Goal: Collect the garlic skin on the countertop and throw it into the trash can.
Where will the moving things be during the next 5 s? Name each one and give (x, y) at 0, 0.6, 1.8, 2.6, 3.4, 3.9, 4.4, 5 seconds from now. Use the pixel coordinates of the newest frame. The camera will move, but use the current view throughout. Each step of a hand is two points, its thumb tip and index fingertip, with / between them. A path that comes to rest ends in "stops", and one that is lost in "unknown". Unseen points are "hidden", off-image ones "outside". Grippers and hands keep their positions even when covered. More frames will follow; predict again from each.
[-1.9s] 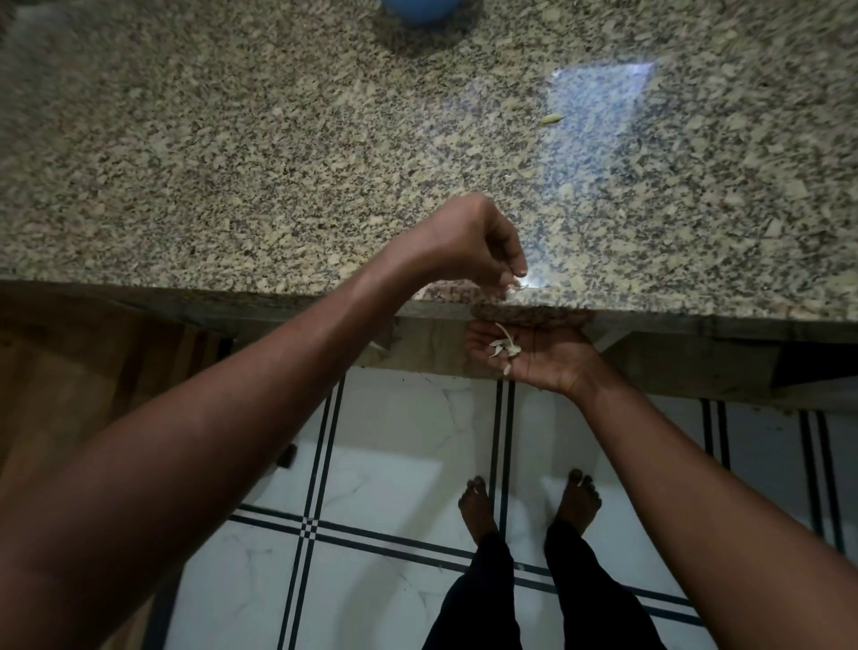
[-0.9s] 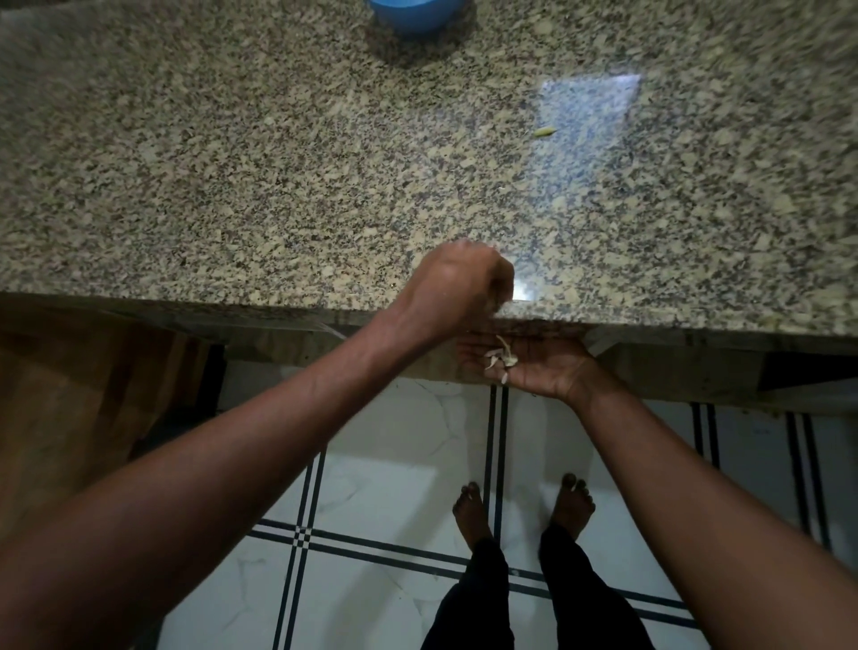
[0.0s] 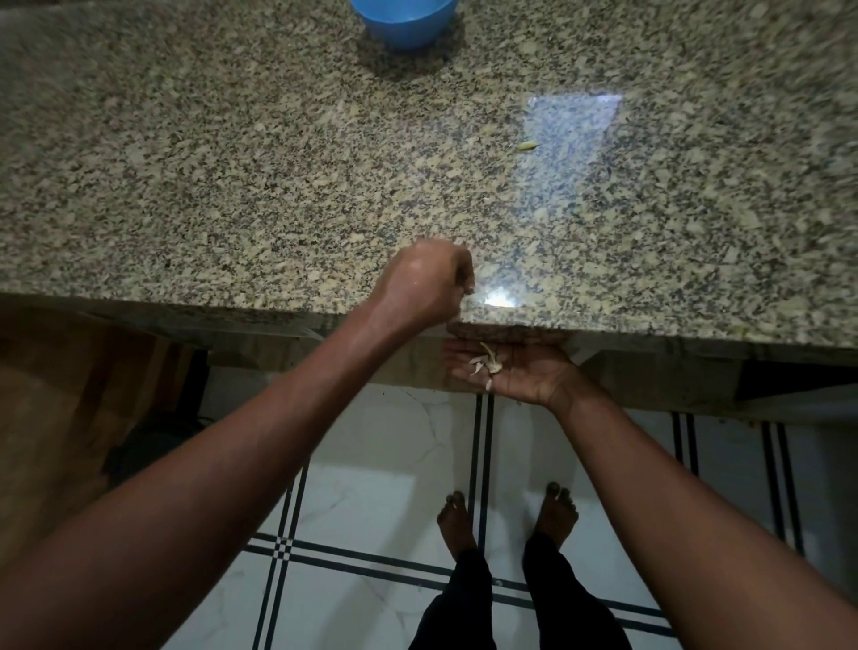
left hand: (460, 283)/(471, 283) (439, 228)/(446, 205) (468, 284)/(484, 286) (473, 303)/(502, 299) (462, 324)/(452, 274) (446, 338)/(414, 279) (470, 340)/(441, 283) (417, 273)/(431, 282)
right hand: (488, 331)/(446, 343) (489, 336)/(450, 353) (494, 328)/(457, 341) (492, 329)/(459, 336) (506, 337)/(467, 347) (512, 335)/(467, 351) (504, 328)/(468, 336) (501, 337)/(458, 349)

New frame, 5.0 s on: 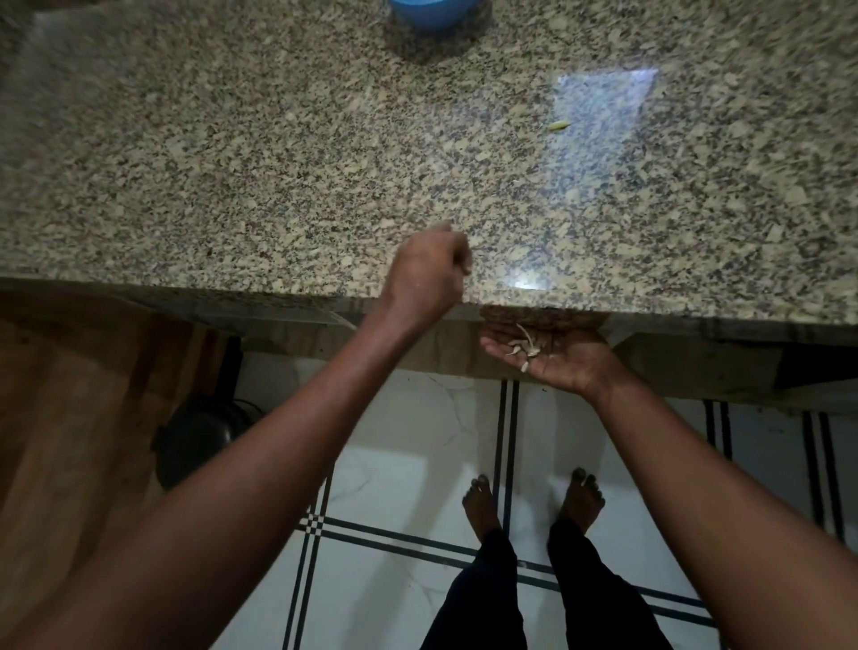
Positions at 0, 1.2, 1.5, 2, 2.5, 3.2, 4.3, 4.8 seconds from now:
bunch of garlic skins: (526, 348) (523, 356) (523, 351) (448, 361) (193, 397) outside hidden hidden
left hand: (449, 257)/(463, 266) (477, 268)/(477, 260) (527, 348)/(519, 285) (356, 325)/(368, 294) outside outside (157, 469)/(147, 462) (175, 447)/(185, 446)
right hand: (531, 321)/(489, 333) (522, 324)/(485, 336) (522, 322)/(498, 314) (444, 334)/(400, 342) (187, 367)/(117, 397) outside (150, 427)/(166, 443) (183, 413)/(201, 433)

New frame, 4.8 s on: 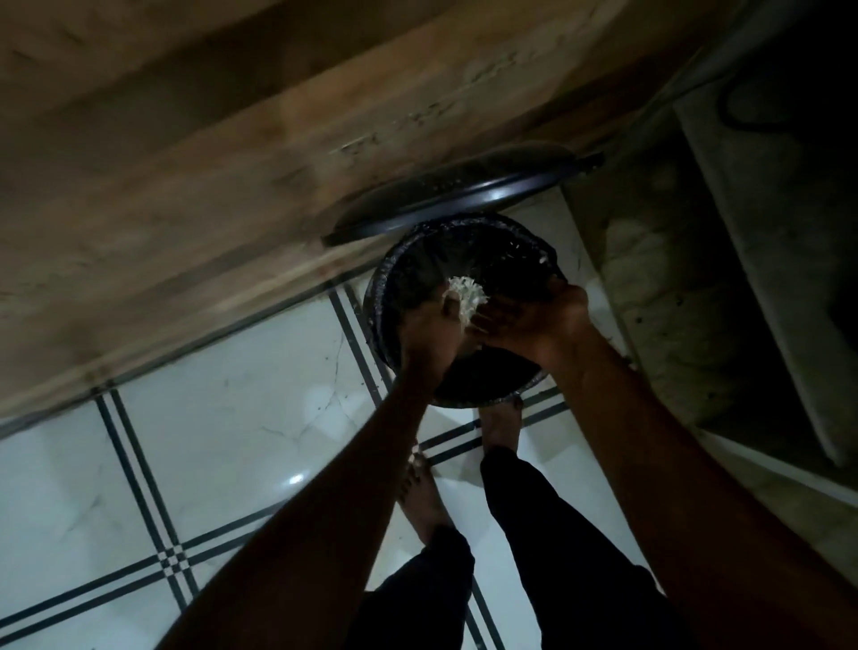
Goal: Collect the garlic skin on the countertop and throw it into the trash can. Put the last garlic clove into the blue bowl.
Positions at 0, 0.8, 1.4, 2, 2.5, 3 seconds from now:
left hand: (466, 294)/(460, 289) (488, 172)/(507, 159) unknown
right hand: (534, 266)/(489, 293) (589, 216)/(537, 229) unknown

